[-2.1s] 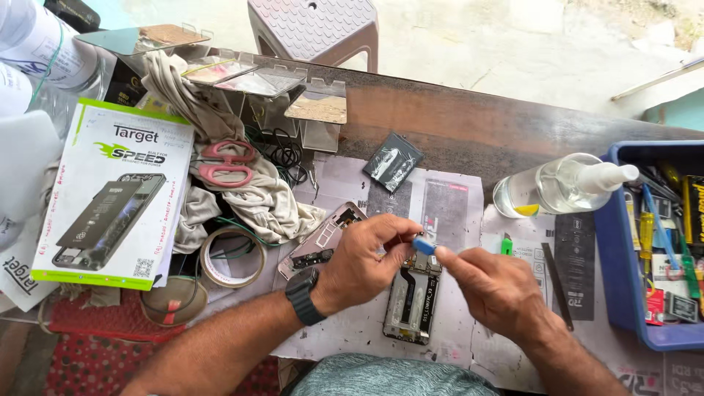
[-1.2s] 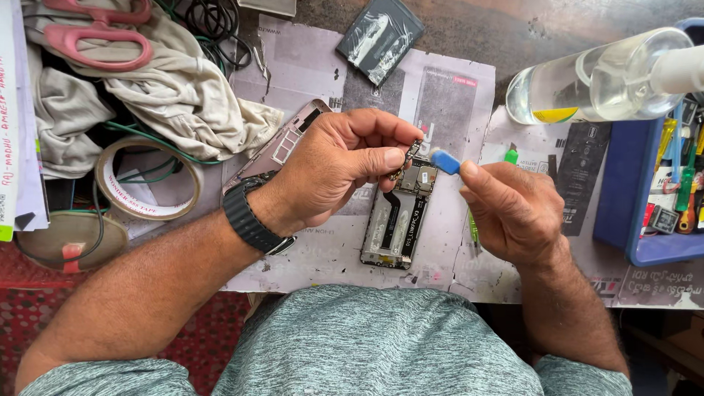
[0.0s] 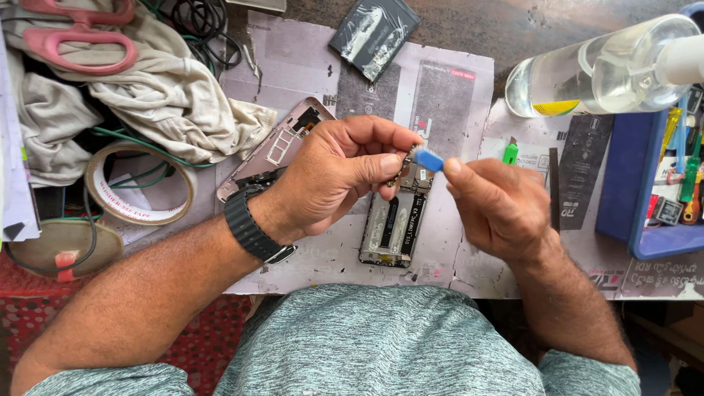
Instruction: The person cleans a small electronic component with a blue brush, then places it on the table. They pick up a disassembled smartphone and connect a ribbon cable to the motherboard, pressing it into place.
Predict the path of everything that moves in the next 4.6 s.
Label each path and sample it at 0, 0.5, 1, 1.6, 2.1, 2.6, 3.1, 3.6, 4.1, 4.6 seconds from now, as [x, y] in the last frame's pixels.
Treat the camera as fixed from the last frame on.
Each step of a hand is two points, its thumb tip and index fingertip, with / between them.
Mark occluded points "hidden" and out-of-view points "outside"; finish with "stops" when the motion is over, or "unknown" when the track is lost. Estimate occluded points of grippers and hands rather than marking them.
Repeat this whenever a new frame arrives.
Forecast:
blue toothbrush: [432, 162] [429, 164] [431, 166] [426, 167] [444, 165] [432, 167] [472, 151] [460, 160] [433, 164] [435, 162]
right hand: [449, 179]/[450, 160] [447, 183]/[447, 160] [449, 184]/[448, 163] [447, 183]/[445, 165] [455, 183]/[462, 162] [448, 186]/[450, 165] [477, 175]/[493, 151] [470, 179]/[480, 158] [453, 182]/[450, 162] [452, 179]/[454, 160]

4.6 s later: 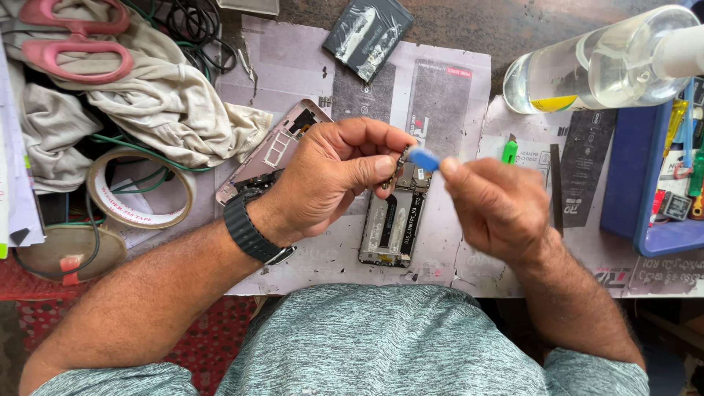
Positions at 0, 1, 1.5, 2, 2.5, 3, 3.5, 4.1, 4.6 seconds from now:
blue toothbrush: [428, 161] [428, 150] [418, 161] [407, 167] [427, 165] [478, 195] [453, 222] [432, 245] [460, 194]
small circuit board: [399, 166] [404, 148] [401, 153] [399, 155] [400, 153] [426, 200] [420, 205] [418, 208] [416, 184]
left hand: [389, 161]/[407, 143] [396, 168]/[412, 131] [401, 185]/[412, 126] [395, 178]/[414, 126] [395, 179]/[410, 129] [413, 225]/[441, 177] [412, 224]/[438, 186] [415, 221]/[431, 202] [407, 194]/[427, 168]
right hand: [446, 177]/[446, 158] [452, 170]/[445, 146] [443, 182]/[436, 154] [442, 183]/[422, 160] [457, 186]/[445, 161] [440, 189]/[481, 158] [433, 219]/[451, 183] [430, 214]/[434, 199] [450, 190]/[461, 164]

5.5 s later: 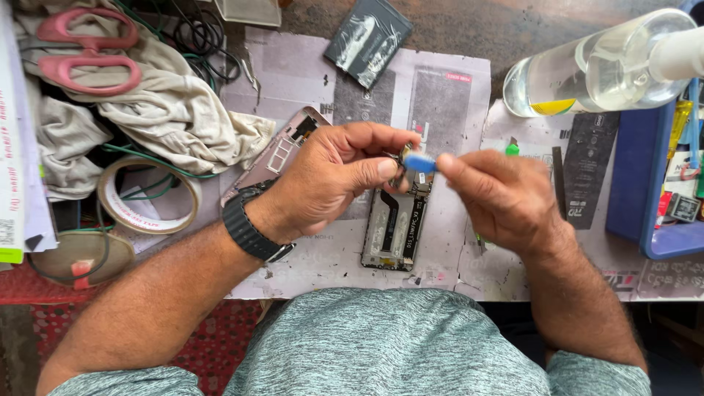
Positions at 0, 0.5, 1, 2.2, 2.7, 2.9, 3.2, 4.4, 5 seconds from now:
blue toothbrush: [422, 164] [418, 173] [407, 189] [409, 183] [412, 181] [419, 181] [421, 180] [435, 168] [430, 168]
small circuit board: [403, 160] [397, 158] [398, 159] [398, 158] [399, 162] [404, 166] [409, 169] [406, 168] [403, 174]
left hand: [392, 166]/[414, 140] [388, 167]/[407, 138] [389, 167]/[406, 138] [389, 168]/[406, 138] [390, 172]/[407, 142] [395, 178]/[413, 148] [396, 186]/[417, 152] [396, 179]/[417, 155] [395, 183]/[416, 161]
right hand: [449, 175]/[439, 154] [448, 181]/[433, 164] [440, 194]/[422, 181] [447, 189]/[426, 177] [449, 190]/[426, 175] [452, 189]/[436, 171] [448, 194]/[437, 170] [455, 184]/[450, 160] [451, 185]/[446, 160]

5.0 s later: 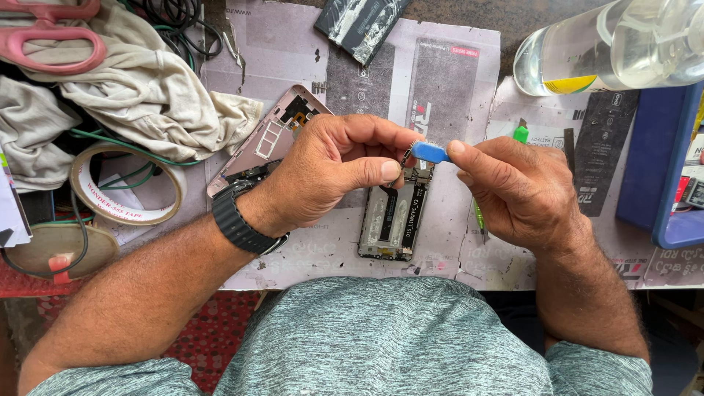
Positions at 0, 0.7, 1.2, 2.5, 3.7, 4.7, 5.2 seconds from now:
blue toothbrush: [433, 153] [432, 149] [619, 152] [520, 168] stops
small circuit board: [404, 160] [404, 155] [413, 150] [450, 187] [423, 230] [431, 241] [411, 235]
opened smartphone chassis: [395, 205] [395, 205] [395, 205] [395, 205] [395, 205] [386, 173] [384, 163]
left hand: [395, 169]/[418, 145] [397, 164]/[417, 141] [398, 164]/[422, 132] [412, 210]/[444, 215] [365, 234]/[366, 218] [378, 228]/[389, 216] [396, 251]/[397, 220]
right hand: [455, 171]/[451, 143] [455, 165]/[450, 138] [588, 167]/[625, 142] [431, 215]/[440, 204] [435, 239]/[442, 237] [448, 245]/[453, 233] [431, 238]/[431, 226]

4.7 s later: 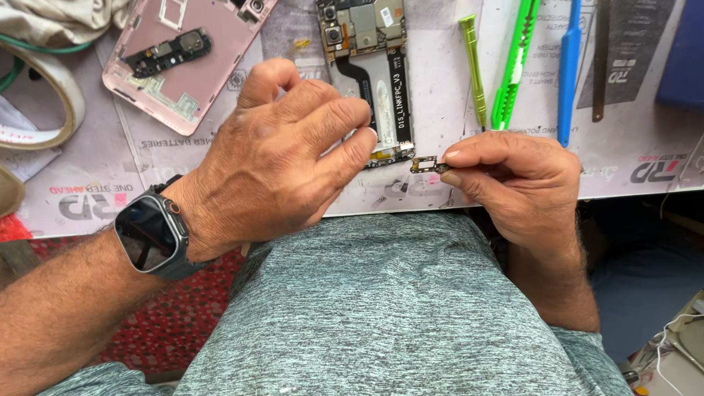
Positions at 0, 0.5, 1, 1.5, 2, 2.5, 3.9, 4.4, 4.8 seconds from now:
small circuit board: [429, 166] [402, 160] [395, 158] [379, 152] [368, 150] [365, 145] [343, 162] [346, 167] [347, 169]
opened smartphone chassis: [367, 75] [361, 56] [361, 56] [378, 57] [376, 38] stops
yellow-green screwdriver: [475, 75] [475, 75] [475, 75] [475, 75] [462, 50] [518, 13] [535, 73] stops
bright green utility knife: [515, 62] [515, 62] [515, 62] [515, 62] [515, 62] [540, 1] hidden hidden hidden
left hand: [356, 153]/[369, 134] [382, 182]/[381, 140] [375, 172]/[370, 143] [354, 165]/[353, 139] [347, 160]/[345, 126] [345, 159]/[333, 138] [325, 175]/[311, 160] [326, 183]/[310, 169] [325, 181]/[312, 167]
right hand: [450, 171]/[457, 155] [429, 163]/[429, 147] [416, 163]/[424, 132] [403, 155]/[423, 115] [395, 139]/[425, 90] [499, 37]/[520, 27] outside outside outside

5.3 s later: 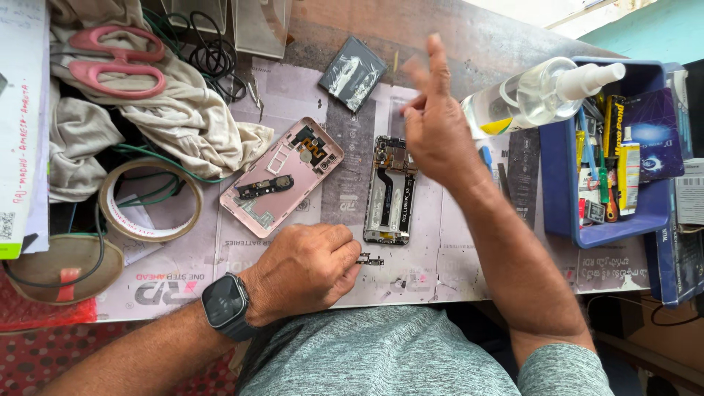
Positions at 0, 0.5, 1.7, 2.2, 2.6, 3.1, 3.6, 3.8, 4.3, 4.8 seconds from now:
small circuit board: [370, 261] [370, 262] hidden hidden hidden hidden [389, 244] [395, 243] [421, 225] [401, 254]
opened smartphone chassis: [392, 190] [386, 194] [391, 231] [391, 231] [391, 231] [391, 231] [391, 231] [391, 231] [385, 221] [386, 190]
black phone battery: [352, 74] [352, 74] [344, 67] [303, 86] [303, 86] [303, 86] hidden hidden hidden hidden
left hand: [353, 272]/[348, 260] [354, 267]/[347, 261] [355, 270]/[347, 261] [353, 272]/[345, 264] [354, 277]/[349, 265] [356, 264]/[349, 255] [376, 249]/[376, 237] [386, 244]/[387, 229] [366, 282]/[367, 249] [369, 247]/[376, 218]
right hand: [417, 104]/[446, 36] [411, 148]/[392, 126] [342, 95]/[359, 38] [386, 111]/[373, 97] [400, 98]/[399, 52] [416, 178]/[421, 153] [405, 260]/[405, 225] [405, 251]/[404, 234] [433, 230]/[437, 221] [418, 256]/[422, 236]

